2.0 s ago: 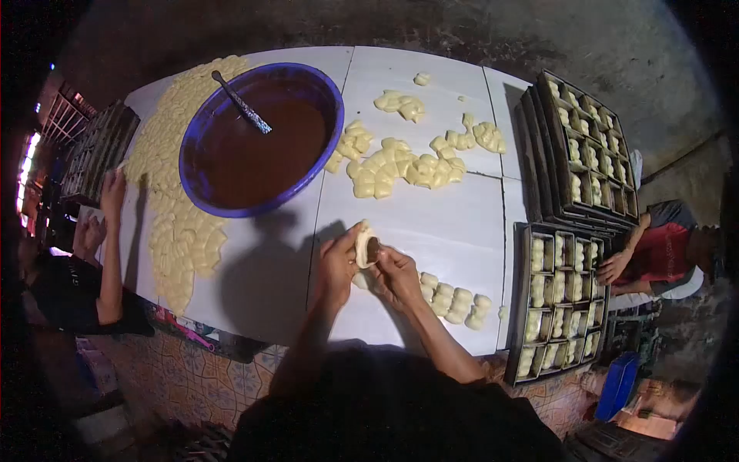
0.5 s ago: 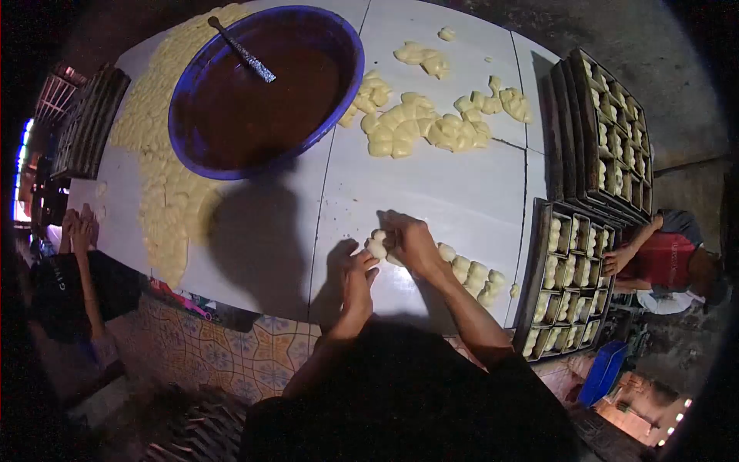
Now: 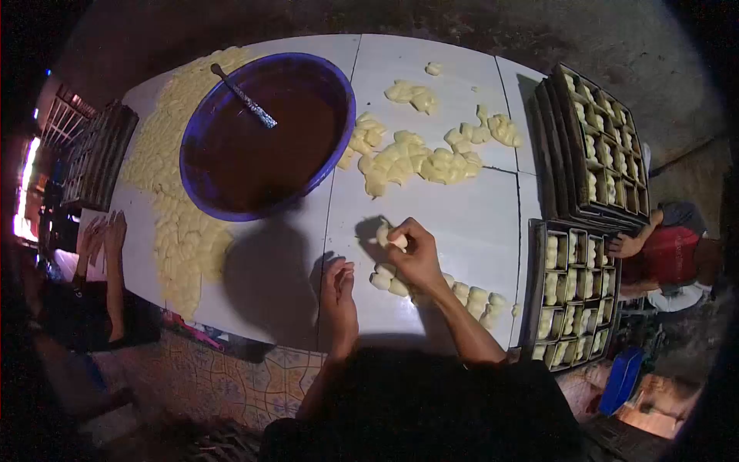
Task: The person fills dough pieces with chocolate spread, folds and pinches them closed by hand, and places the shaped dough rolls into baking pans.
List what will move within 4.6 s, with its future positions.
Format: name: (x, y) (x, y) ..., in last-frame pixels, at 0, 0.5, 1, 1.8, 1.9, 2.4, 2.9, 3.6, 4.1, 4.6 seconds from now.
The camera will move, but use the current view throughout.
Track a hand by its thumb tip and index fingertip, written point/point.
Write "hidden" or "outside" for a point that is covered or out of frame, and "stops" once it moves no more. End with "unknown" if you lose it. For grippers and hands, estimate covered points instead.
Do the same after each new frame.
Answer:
pale dough piece: (390, 237) (409, 302) (312, 164) (390, 279) (392, 287) (397, 317) (397, 259) stops
pale dough piece: hidden hidden hidden hidden hidden hidden hidden (369, 235) (402, 293) (298, 161)
left hand: (351, 274)/(345, 260) (411, 305)/(410, 295) (293, 150)/(311, 153) (388, 289)/(392, 275) (395, 302)/(398, 291) (400, 315)/(390, 306) (370, 285)/(364, 274) (349, 267)/(355, 258) (404, 301)/(409, 291) (277, 142)/(300, 154)
right hand: (391, 246)/(392, 239) (423, 296)/(409, 283) (409, 306)/(418, 234) (399, 301)/(396, 286) (407, 310)/(402, 297) (403, 311)/(404, 292) (399, 266)/(395, 244) (371, 242)/(375, 232) (429, 288)/(409, 268) (411, 276)/(409, 223)

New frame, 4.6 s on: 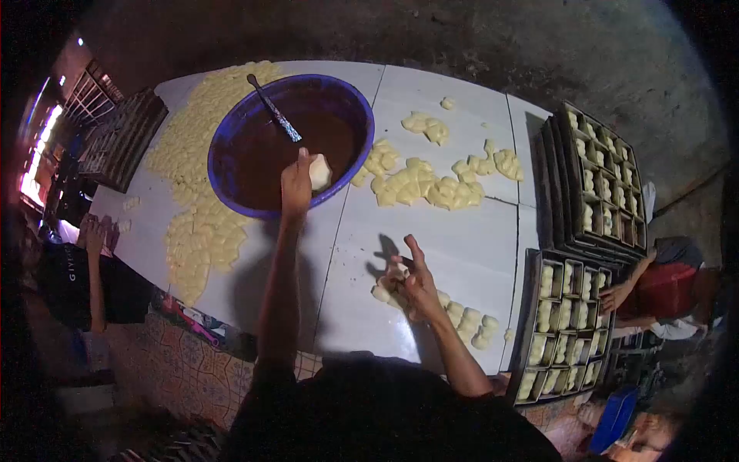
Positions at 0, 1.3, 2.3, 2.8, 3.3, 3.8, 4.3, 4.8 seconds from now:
pale dough piece: (319, 172) (421, 329) (492, 348) stops
pale dough piece: hidden hidden hidden (483, 201) (468, 236) (430, 306) (415, 283) (402, 263)
left hand: (304, 151)/(321, 166) (430, 331)/(424, 325) (381, 302)/(382, 295) (359, 277)/(361, 273) (407, 269)/(414, 259) (403, 294)/(408, 284) (324, 143)/(324, 168) (365, 235)/(398, 244)
right hand: (408, 280)/(411, 237) (432, 329)/(433, 318) (505, 325)/(509, 320) (484, 208)/(487, 203) (456, 247)/(457, 231) (407, 312)/(401, 288) (433, 289)/(422, 250) (410, 272)/(394, 265)

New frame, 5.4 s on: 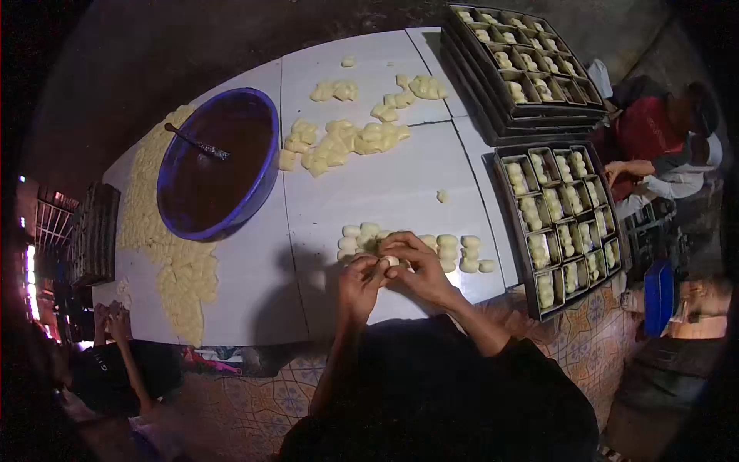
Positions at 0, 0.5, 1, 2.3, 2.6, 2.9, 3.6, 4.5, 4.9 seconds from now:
pale dough piece: (389, 263) (458, 282) (485, 258) stops
pale dough piece: hidden hidden hidden (371, 245) (270, 164) (296, 188) (366, 251) (459, 276) (486, 245)
left hand: (381, 262)/(384, 258) (439, 299)/(439, 265) (387, 261)/(392, 261) (342, 243)/(361, 229) (250, 152)/(260, 150) (253, 146)/(257, 166) (363, 262)/(357, 239) (431, 295)/(431, 281) (390, 262)/(391, 258)
right hand: (390, 261)/(387, 256) (462, 287)/(455, 265) (497, 261)/(486, 251) (351, 253)/(345, 224) (359, 230)/(354, 192) (358, 209)/(354, 193) (376, 259)/(374, 242) (456, 285)/(455, 258) (493, 251)/(489, 238)

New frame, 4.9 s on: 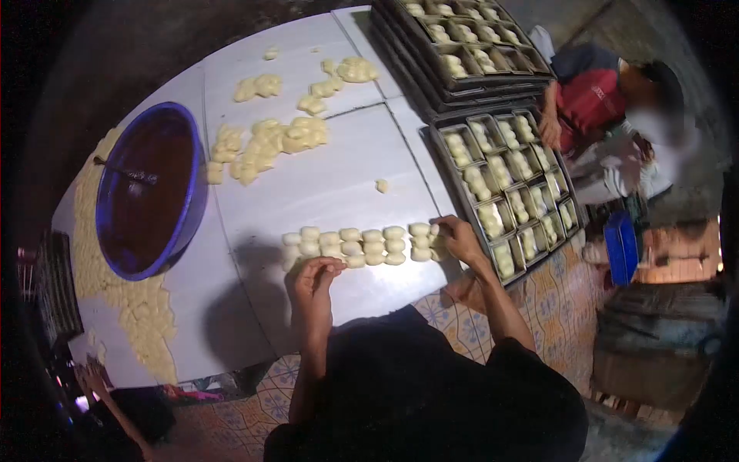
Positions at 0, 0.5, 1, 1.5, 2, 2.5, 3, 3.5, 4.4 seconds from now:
pale dough piece: hidden (313, 121) (325, 213) (275, 243) (284, 288) (274, 297) (367, 270) (318, 312) (286, 291)
pale dough piece: hidden hidden hidden (391, 138) (355, 141) stops
pale dough piece: hidden hidden hidden hidden hidden hidden (233, 307) (237, 289) (237, 289)
pale dough piece: hidden hidden hidden hidden hidden hidden hidden (355, 252) (349, 181)
left hand: (334, 268)/(335, 263) (278, 252)/(283, 249) (306, 218)/(340, 209) (280, 240)/(295, 243) (270, 283)/(274, 277) (237, 291)/(252, 281) (223, 300)/(218, 298) (320, 300)/(329, 295) (293, 283)/(292, 277)
right hand: (443, 234)/(437, 221) (315, 123)/(318, 115) (343, 225)/(343, 212) (401, 152)/(392, 134) (321, 262)/(310, 265) (383, 166)/(403, 134) (374, 245)/(371, 245) (337, 277)/(332, 270) (291, 275)/(280, 260)

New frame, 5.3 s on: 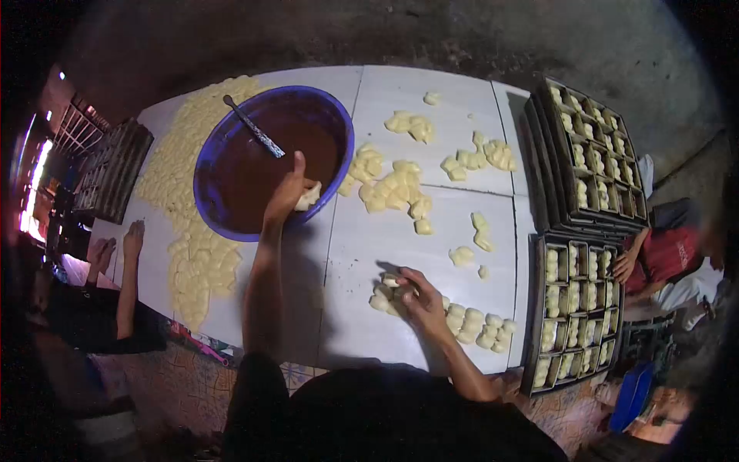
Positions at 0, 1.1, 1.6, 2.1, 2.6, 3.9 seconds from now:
pale dough piece: (307, 196) (421, 336) (428, 266) (426, 271) stops
pale dough piece: (462, 255) (462, 255) (462, 255) (420, 288) (414, 304) (419, 311)
left hand: (298, 153)/(318, 192) (422, 329)/(418, 328) (391, 301)/(390, 293) (410, 307)/(409, 291) (369, 317)/(403, 299) (411, 320)/(412, 311)
right hand: (400, 298)/(404, 267) (425, 331)/(424, 319) (431, 274)/(432, 253) (429, 299)/(429, 286) (407, 329)/(400, 284) (427, 314)/(426, 305)

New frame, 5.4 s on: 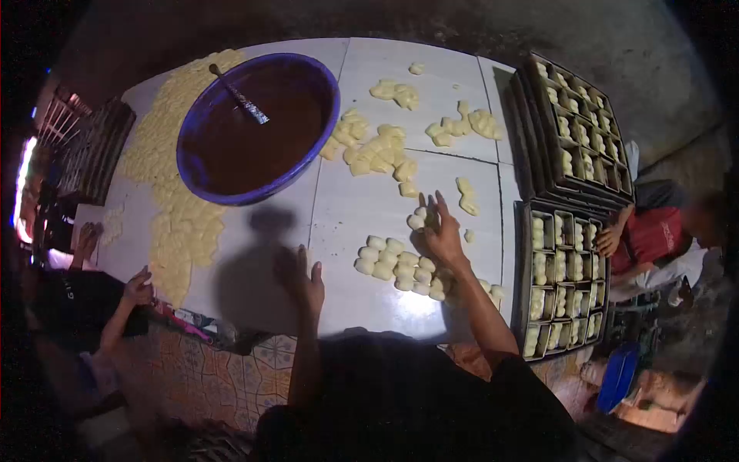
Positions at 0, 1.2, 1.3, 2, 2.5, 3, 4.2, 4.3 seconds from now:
pale dough piece: (306, 261) (358, 284) (363, 280) (364, 253) (364, 236) (395, 283) hidden hidden
left hand: (311, 264)/(300, 251) (351, 286)/(349, 277) (363, 282)/(359, 276) (292, 114)/(289, 125) (320, 205)/(357, 209) (391, 280)/(391, 273) (358, 248)/(357, 239) (364, 250)/(364, 240)
right hand: (432, 227)/(436, 194) (355, 282)/(351, 268) (365, 272)/(360, 255) (404, 243)/(406, 209) (382, 238)/(366, 235) (402, 280)/(399, 267) (417, 198)/(415, 190) (404, 196)/(404, 194)

